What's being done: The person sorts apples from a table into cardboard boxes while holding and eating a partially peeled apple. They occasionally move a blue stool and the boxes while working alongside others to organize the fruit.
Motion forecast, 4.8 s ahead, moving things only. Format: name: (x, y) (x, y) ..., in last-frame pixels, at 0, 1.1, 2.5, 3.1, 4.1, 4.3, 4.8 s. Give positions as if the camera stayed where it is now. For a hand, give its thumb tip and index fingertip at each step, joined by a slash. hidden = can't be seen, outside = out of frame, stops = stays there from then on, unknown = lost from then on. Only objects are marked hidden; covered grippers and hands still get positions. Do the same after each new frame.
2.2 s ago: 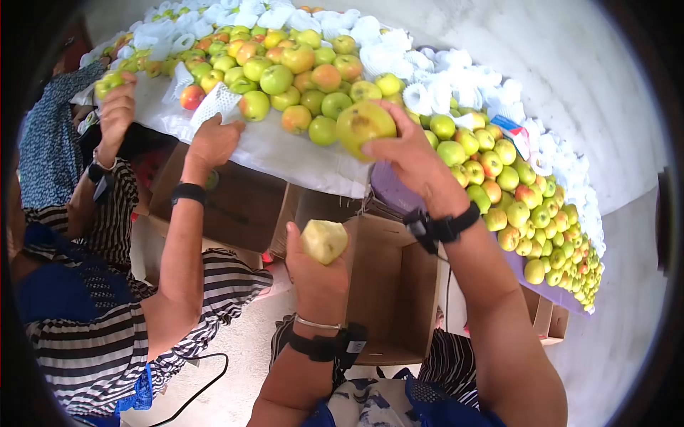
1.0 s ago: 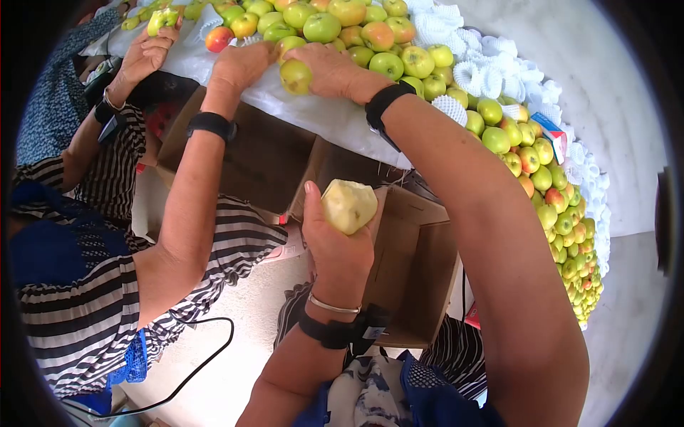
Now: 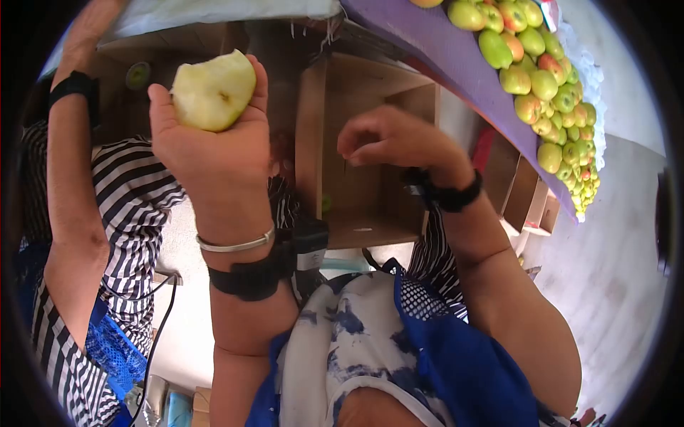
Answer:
partially peeled apple: (214, 92) (243, 65) (423, 202) outside hidden hidden hidden
small green apple: (325, 202) (345, 171) hidden hidden hidden hidden hidden
left hand: (155, 90)/(189, 61) (179, 54)/(228, 38) (121, 131)/(473, 29) unknown
right hand: (354, 160)/(344, 149) (350, 180)/(342, 154) unknown

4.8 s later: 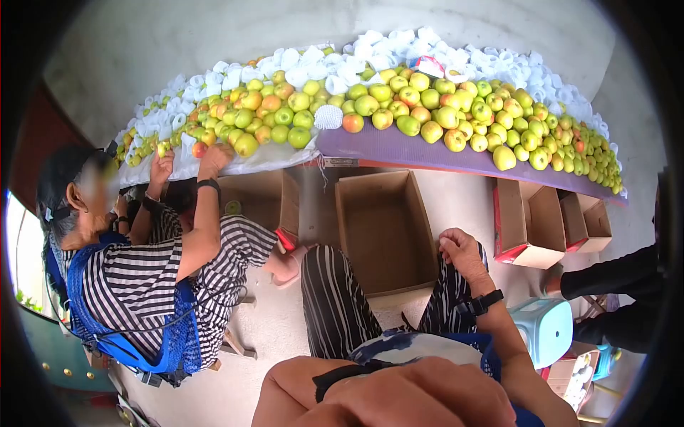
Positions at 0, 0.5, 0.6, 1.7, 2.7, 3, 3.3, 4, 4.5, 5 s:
partially peeled apple: hidden (393, 242) (390, 230) (338, 219) (448, 304) (463, 399) (466, 367) (464, 278) (392, 224) (357, 269)
left hand: outside (330, 216)/(382, 191) (330, 205)/(380, 181) (300, 206)/(332, 193) (348, 286)/(463, 265) outside/(501, 417) outside/(514, 426) (404, 283)/(457, 249) (361, 196)/(399, 197) (341, 252)/(362, 252)
right hand: (443, 240)/(441, 241) (447, 240)/(444, 240) (448, 238)/(444, 238) (555, 238)/(544, 238) (485, 250)/(484, 239) (485, 240)/(492, 223) (474, 278)/(483, 240) (478, 278)/(487, 239) (483, 277)/(486, 244) (470, 341)/(468, 338)

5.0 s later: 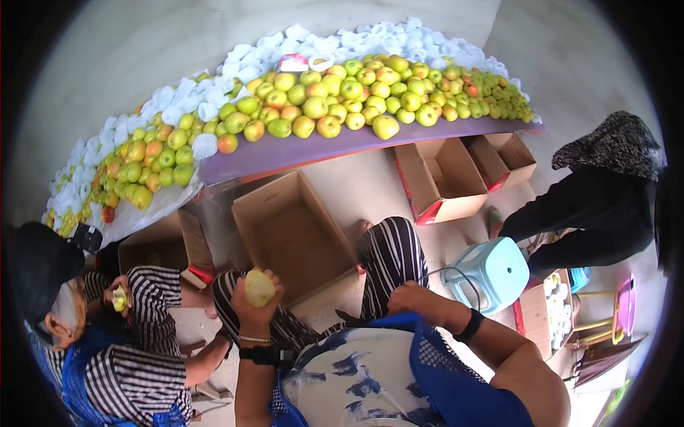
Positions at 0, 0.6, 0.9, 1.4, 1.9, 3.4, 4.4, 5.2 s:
partially peeled apple: (259, 288) (255, 322) (251, 326) (229, 315) (227, 297) (225, 307) (224, 233) (223, 261)
open cardboard box: (294, 237) (294, 237) (294, 237) (293, 244) (294, 242) (303, 216) stops
low blue plastic stool: hidden hidden hidden hidden (313, 300) hidden (315, 285) hidden
left hand: (238, 277)/(258, 271) (234, 318)/(252, 303) (230, 323)/(248, 307) (204, 314)/(224, 294) (209, 300)/(224, 286) (206, 312)/(222, 293) (206, 228)/(219, 232) (208, 260)/(220, 247)
right hand: (400, 317)/(397, 316) (411, 274)/(422, 262) (401, 281)/(407, 277) (335, 265)/(340, 247) (335, 241)/(343, 237) (337, 337)/(333, 336) (321, 324)/(316, 326) (272, 277)/(269, 273)

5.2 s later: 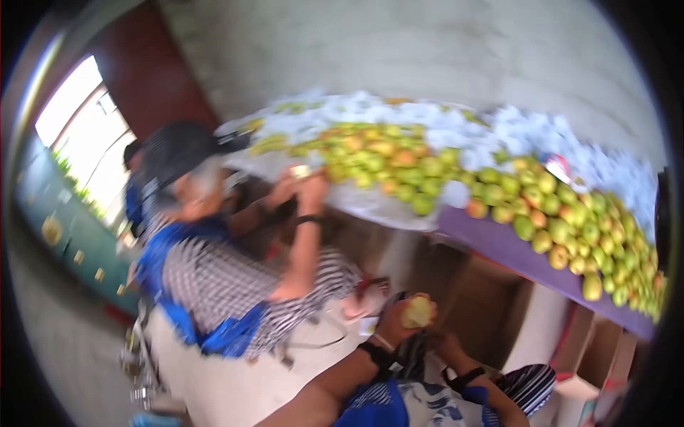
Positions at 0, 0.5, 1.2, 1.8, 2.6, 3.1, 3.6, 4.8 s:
partially peeled apple: (418, 312) (343, 368) (360, 359) (423, 344) (459, 339) (471, 342) (481, 340) (489, 343)
left hand: (408, 302)/(424, 299) (327, 352)/(355, 349) (344, 349)/(365, 349) (419, 325)/(438, 333) (459, 320)/(464, 327) (469, 325)/(474, 332) (389, 288)/(393, 280) (468, 320)/(474, 344)
right hand: (429, 342)/(429, 336) (395, 347)/(395, 338) (401, 370)/(399, 370) (447, 360)/(447, 352) (450, 351)/(474, 331) (465, 352)/(479, 335) (475, 347)/(483, 336) (481, 350)/(495, 340)

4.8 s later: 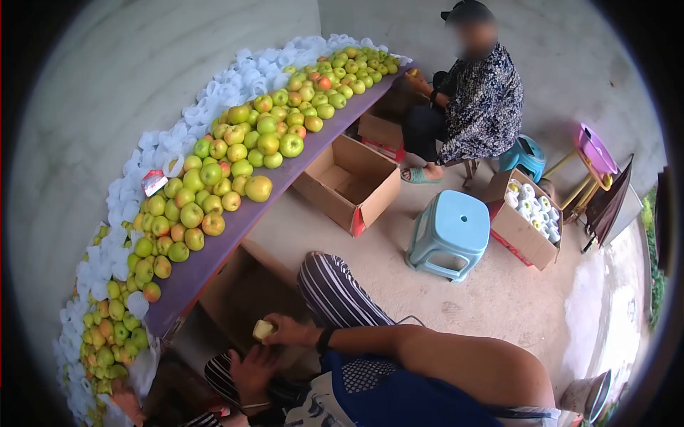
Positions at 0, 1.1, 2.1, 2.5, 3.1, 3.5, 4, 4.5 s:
partially peeled apple: (263, 330) (251, 332) (262, 310) (255, 334) (252, 344) (252, 346) (254, 353) (242, 364)
left hand: (230, 350)/(258, 346) (253, 342)/(272, 331) (251, 344)/(268, 339) (236, 344)/(259, 329) (242, 348)/(251, 333) (243, 351)/(253, 337) (245, 353)/(252, 346) (234, 365)/(241, 357)
right hand: (264, 342)/(264, 319) (256, 345)/(251, 326) (261, 321)/(263, 304) (264, 346)/(247, 317) (262, 353)/(241, 320) (274, 294)/(261, 261) (291, 274)/(285, 255) (198, 158)/(201, 150)

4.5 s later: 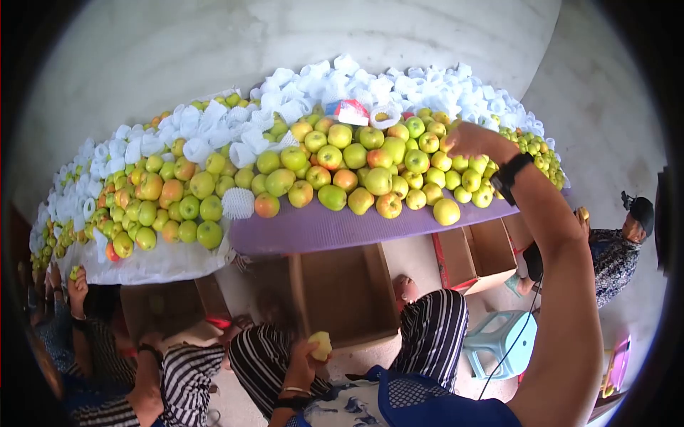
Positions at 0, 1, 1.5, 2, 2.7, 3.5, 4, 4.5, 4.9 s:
partially peeled apple: (320, 346) (328, 331) (329, 329) (335, 335) (336, 341) (338, 348) stops
red, white and blue packet: (349, 112) (340, 112) (281, 110) (276, 136) stops
left hand: (313, 343)/(322, 337) (323, 329)/(328, 323) (326, 327)/(330, 322) (326, 330)/(337, 328) (340, 345)/(352, 341) (329, 347)/(340, 339) unknown
right hand: (453, 157)/(453, 148) (349, 114)/(349, 106) (293, 112)/(291, 107) (230, 270)/(227, 258) outside unknown

